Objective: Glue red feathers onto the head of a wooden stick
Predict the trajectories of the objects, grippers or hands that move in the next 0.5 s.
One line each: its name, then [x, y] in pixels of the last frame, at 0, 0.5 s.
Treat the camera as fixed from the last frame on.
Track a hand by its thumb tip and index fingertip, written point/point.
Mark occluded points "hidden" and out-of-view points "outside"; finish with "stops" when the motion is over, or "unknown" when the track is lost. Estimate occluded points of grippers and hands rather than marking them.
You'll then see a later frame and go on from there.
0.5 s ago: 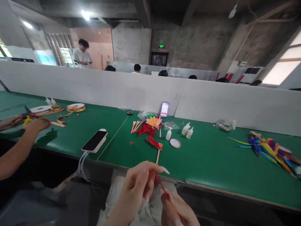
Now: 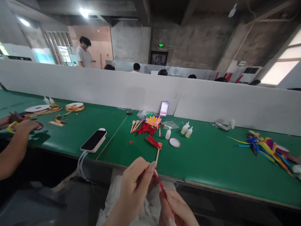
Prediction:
left hand: [151, 166]/[149, 184] [153, 167]/[155, 172]

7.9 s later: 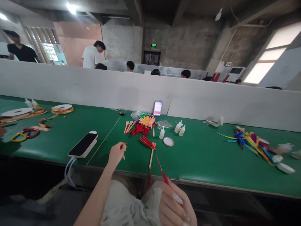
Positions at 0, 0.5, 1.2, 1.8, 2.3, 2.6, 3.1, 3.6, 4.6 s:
single red feather: [165, 178] [165, 177] [161, 185] [161, 187] [162, 190] [176, 197] [187, 164] [187, 157] [187, 163]
left hand: [126, 144]/[124, 151] [130, 143]/[131, 140] [153, 166]/[156, 162] [148, 166]/[154, 169] [149, 170]/[155, 172] [148, 179]/[143, 184] [160, 155]/[159, 162] [172, 151]/[170, 148] [167, 155]/[161, 159]
right hand: [168, 180]/[177, 201] [168, 180]/[177, 199] [165, 189]/[168, 207] [164, 190]/[169, 210] [164, 190]/[170, 217] [180, 180]/[169, 217] [176, 159]/[167, 159] [190, 152]/[184, 146] [190, 156]/[184, 153]

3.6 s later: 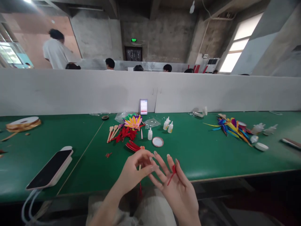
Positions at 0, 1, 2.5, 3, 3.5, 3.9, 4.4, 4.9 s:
single red feather: [174, 171] [173, 182] [165, 170] [157, 169] [155, 171] [155, 175] [156, 176] [163, 172]
left hand: [155, 166]/[154, 160] [150, 173]/[143, 179] [140, 135]/[138, 136] [145, 139]/[143, 136] [145, 139]/[142, 136] [144, 141]/[141, 138] [145, 139]/[142, 136] [146, 135]/[144, 143]
right hand: [177, 162]/[169, 156] [176, 170]/[169, 168] [161, 170]/[149, 176] [151, 170]/[141, 177] [150, 171]/[139, 180] [150, 176]/[139, 185] [151, 178]/[139, 186] [157, 172]/[146, 184]

